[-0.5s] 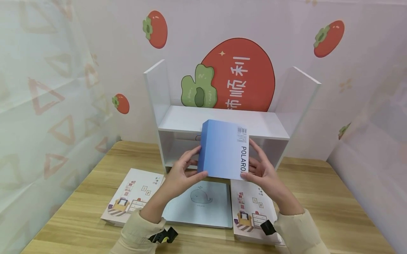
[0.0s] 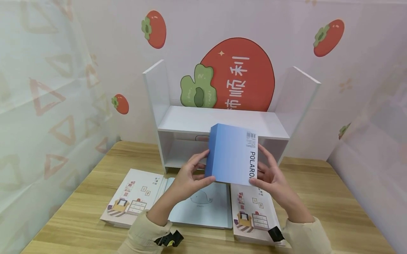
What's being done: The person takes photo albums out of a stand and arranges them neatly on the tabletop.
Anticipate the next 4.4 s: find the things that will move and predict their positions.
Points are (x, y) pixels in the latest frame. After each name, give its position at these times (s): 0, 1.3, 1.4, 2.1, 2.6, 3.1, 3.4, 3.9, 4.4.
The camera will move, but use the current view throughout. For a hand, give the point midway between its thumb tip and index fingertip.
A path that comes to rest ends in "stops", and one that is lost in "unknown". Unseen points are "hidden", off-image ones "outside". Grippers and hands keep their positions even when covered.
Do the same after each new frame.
blue gradient Polaroid photo album: (233, 155) (265, 165) (268, 167) (286, 177) (293, 182) (297, 187) (298, 191) (300, 195) (303, 200)
left hand: (213, 164) (244, 175) (247, 177) (264, 187) (271, 192) (276, 198) (278, 200) (282, 205) (284, 210)
right hand: (256, 163) (291, 171) (295, 172) (313, 179) (319, 184) (322, 188) (322, 191) (323, 194) (325, 197)

